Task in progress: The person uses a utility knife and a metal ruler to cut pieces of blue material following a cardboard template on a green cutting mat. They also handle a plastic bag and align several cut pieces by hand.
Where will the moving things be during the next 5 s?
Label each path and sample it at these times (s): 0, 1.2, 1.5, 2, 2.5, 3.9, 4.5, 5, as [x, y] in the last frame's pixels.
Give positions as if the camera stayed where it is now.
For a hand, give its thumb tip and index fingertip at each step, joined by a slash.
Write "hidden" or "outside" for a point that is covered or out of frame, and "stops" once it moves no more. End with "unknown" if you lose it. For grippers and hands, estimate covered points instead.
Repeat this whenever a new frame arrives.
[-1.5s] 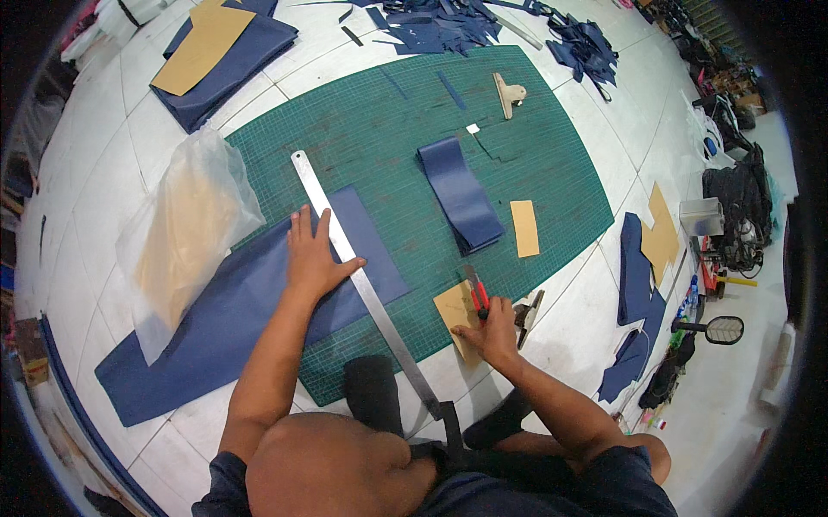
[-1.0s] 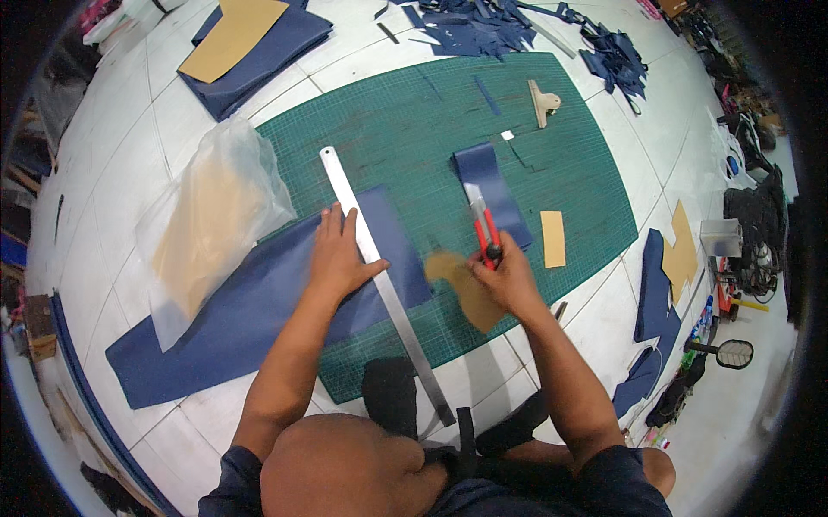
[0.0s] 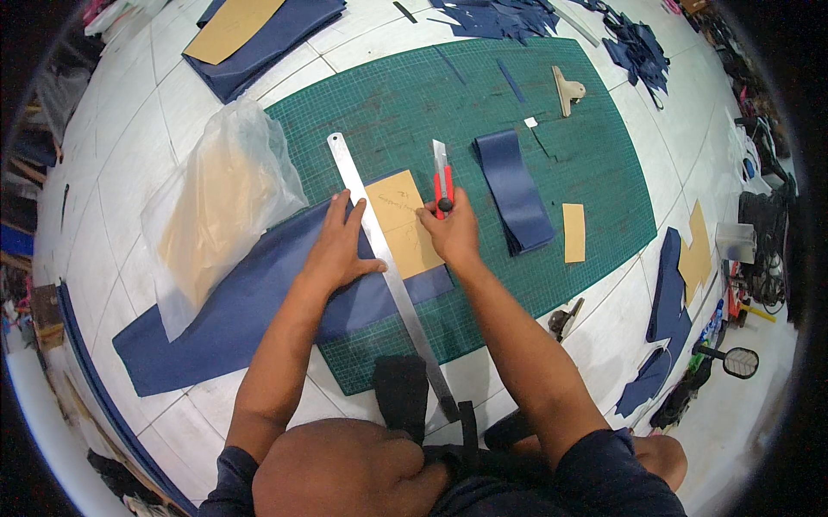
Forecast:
red utility knife: [442, 181] [468, 247] [466, 258] [463, 265] [461, 267] [362, 200] [426, 337] [466, 266]
long metal ruler: [389, 273] [391, 280] [391, 280] [391, 282] [390, 281] [381, 269] [387, 279] [402, 298]
larger rectangular cardboard template: [405, 225] [436, 292] [431, 294] [430, 295] [427, 295] [513, 313] stops
left hand: [380, 268]/[360, 202] [392, 263]/[354, 199] [390, 263]/[354, 198] [388, 263]/[354, 197] [377, 272]/[354, 196] [367, 259]/[348, 193] [375, 273]/[347, 193] [371, 188]/[360, 159]
right hand: [419, 211]/[439, 202] [447, 276]/[464, 264] [446, 282]/[464, 274] [443, 285]/[464, 279] [443, 289]/[461, 280] [370, 231]/[378, 217] [435, 369]/[443, 355] [464, 301]/[477, 286]

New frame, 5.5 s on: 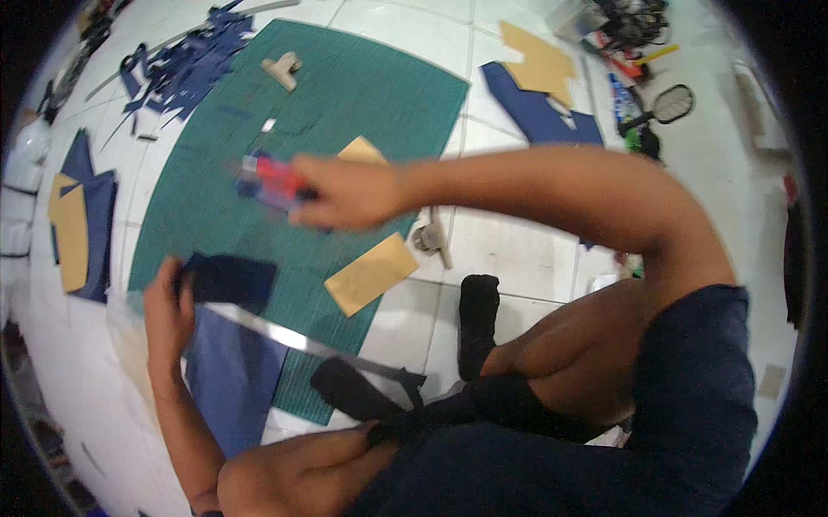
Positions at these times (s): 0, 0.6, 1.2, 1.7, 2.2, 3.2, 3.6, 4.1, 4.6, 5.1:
red utility knife: [274, 176] [371, 84] [371, 101] [384, 95] [399, 106] stops
small rectangular cardboard template: [361, 151] [361, 151] [361, 151] [361, 151] [381, 122] [385, 132] stops
stack of folded blue strips: [274, 196] [274, 196] [276, 219] [272, 225] [285, 211] [284, 232] [291, 234] [291, 235] [296, 234] [308, 216]
single folded blue piece: [230, 280] [295, 168] [275, 210] hidden hidden hidden hidden hidden hidden hidden
left hand: [186, 275]/[180, 264] [249, 176]/[247, 170] [232, 190]/[222, 183] [230, 194]/[217, 185] [243, 191]/[237, 181] [302, 219]/[298, 208] [317, 218]/[306, 200] [319, 224]/[305, 202] [296, 237]/[292, 225] [275, 260]/[262, 249]
right hand: [290, 224]/[300, 193] [357, 109]/[372, 108] [369, 119]/[379, 111] [381, 116]/[386, 96] [368, 158]/[364, 126] [356, 197]/[360, 161] [348, 202]/[341, 169] [335, 208]/[323, 177] [334, 202]/[327, 190] [285, 242]/[276, 235]

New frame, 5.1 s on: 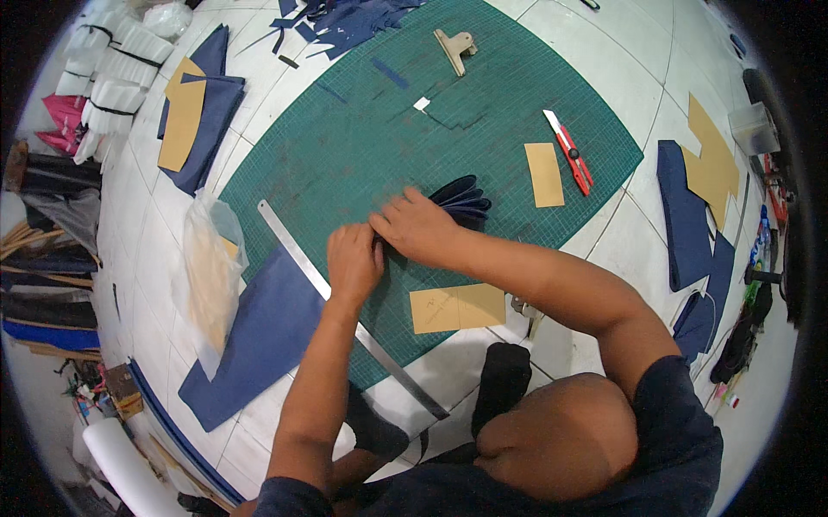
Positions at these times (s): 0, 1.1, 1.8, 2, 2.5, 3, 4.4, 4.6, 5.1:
stack of folded blue strips: [427, 217] [391, 231] [388, 229] [387, 230] [393, 229] [405, 228] [427, 221] stops
left hand: [375, 244]/[367, 228] [427, 238]/[423, 227] [421, 240]/[420, 227] [421, 240]/[419, 229] [420, 240]/[422, 226] [382, 237]/[376, 227] [379, 244]/[380, 225] [395, 258]/[399, 229] [396, 261]/[404, 225]
right hand: [392, 235]/[386, 225] [451, 247]/[457, 226] [453, 241]/[450, 226] [452, 243]/[453, 230] [444, 234]/[442, 211] [452, 230]/[453, 217] [463, 194]/[469, 167] [462, 193]/[471, 167] [485, 307]/[488, 274]

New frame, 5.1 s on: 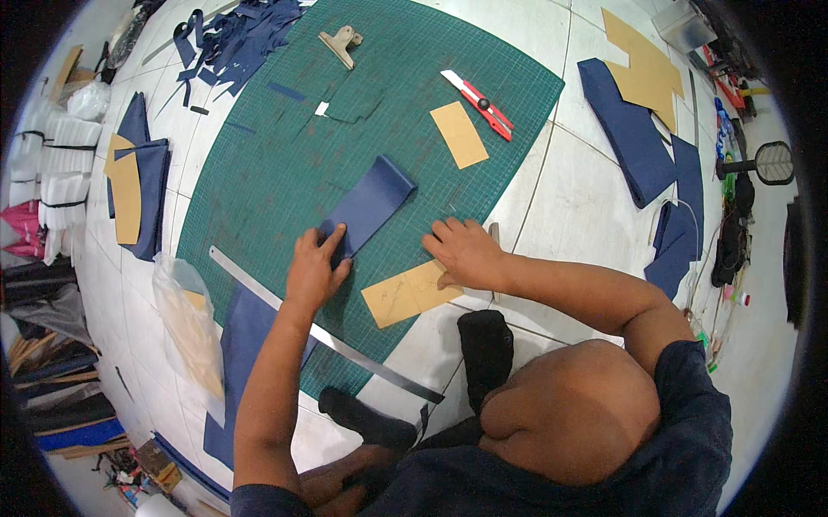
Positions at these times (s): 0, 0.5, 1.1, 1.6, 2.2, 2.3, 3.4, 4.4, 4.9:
long metal ruler: [316, 332] [316, 332] [316, 332] [316, 332] [316, 332] [316, 332] [326, 326] [530, 297] [353, 138]
larger rectangular cardboard template: [411, 293] [408, 303] [358, 210] [363, 210] [363, 209] [363, 209] [374, 196] [368, 199] [355, 210]
stack of folded blue strips: [364, 212] [362, 213] [355, 226] [360, 217] [361, 216] [361, 216] [370, 203] [362, 205] [348, 219]
left hand: [345, 264]/[341, 227] [342, 258]/[340, 228] [330, 262]/[310, 227] [353, 264]/[326, 226] [354, 260]/[336, 225] [356, 258]/[337, 225] [357, 221]/[358, 195] [374, 215]/[366, 210] [381, 211]/[369, 200]
right hand: [444, 281]/[436, 249] [440, 283]/[424, 255] [380, 186]/[383, 166] [386, 187]/[395, 170] [386, 185]/[398, 170] [387, 185]/[398, 168] [380, 373]/[359, 347] [624, 349]/[638, 333] [421, 228]/[432, 208]

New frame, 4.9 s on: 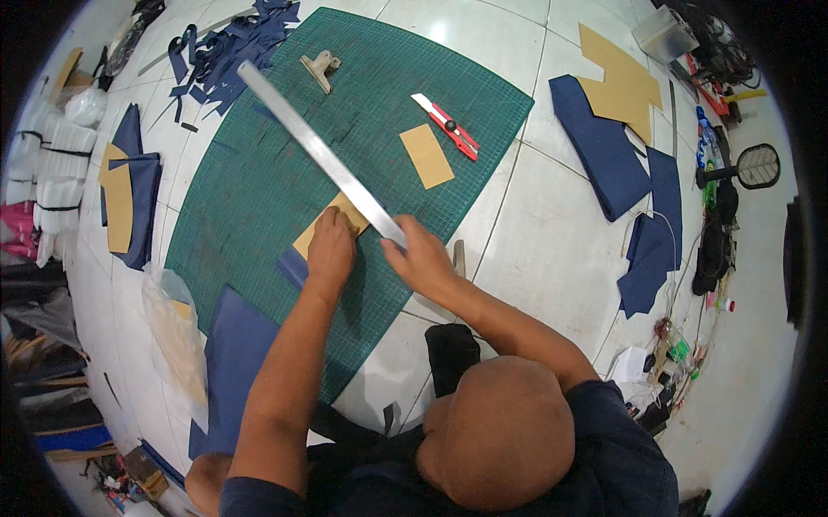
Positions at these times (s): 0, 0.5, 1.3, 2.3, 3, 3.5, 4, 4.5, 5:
red utility knife: [446, 125] [446, 125] [446, 125] [446, 125] [449, 122] [441, 129] [380, 200] [396, 216] [397, 214]
long metal ruler: [326, 160] [326, 179] [337, 180] [337, 176] [347, 181] [338, 176] stops
left hand: [354, 229]/[344, 218] [354, 233]/[341, 209] [376, 229]/[339, 183] [374, 228]/[339, 181] [380, 228]/[347, 180] stops
right hand: [389, 245]/[400, 226] [383, 248]/[399, 222] [407, 254]/[410, 232] [401, 257]/[408, 233] [451, 117]/[471, 106] [434, 155]/[447, 135] [392, 230]/[397, 212] [412, 244]/[419, 230] [412, 244]/[418, 226]

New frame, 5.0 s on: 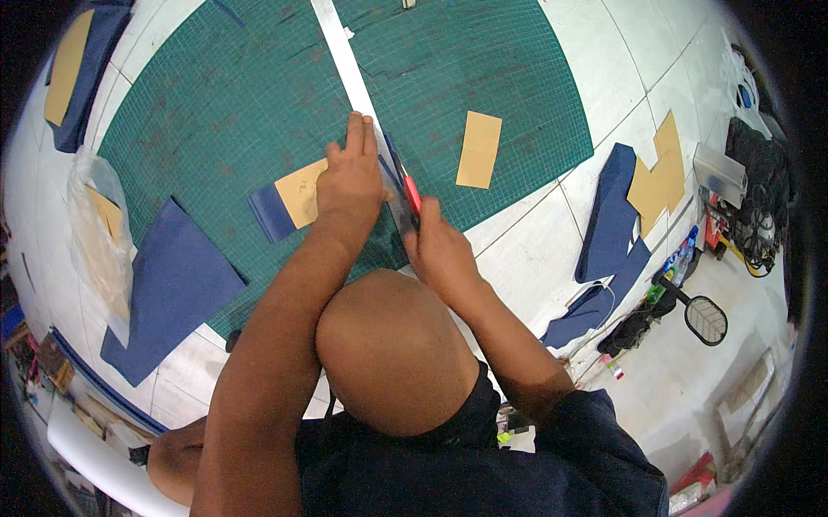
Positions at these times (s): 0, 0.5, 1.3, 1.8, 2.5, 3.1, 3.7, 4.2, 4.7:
red utility knife: [410, 190] [398, 162] [404, 187] [415, 188] [400, 171] [409, 200] [400, 173] [401, 178] [404, 183]
right hand: [414, 234]/[427, 217] [394, 196]/[414, 186] [411, 227]/[424, 215] [413, 235]/[428, 216] [399, 212]/[414, 195] [414, 235]/[427, 225] [402, 215]/[414, 200] [412, 219]/[420, 210] [410, 224]/[421, 212]

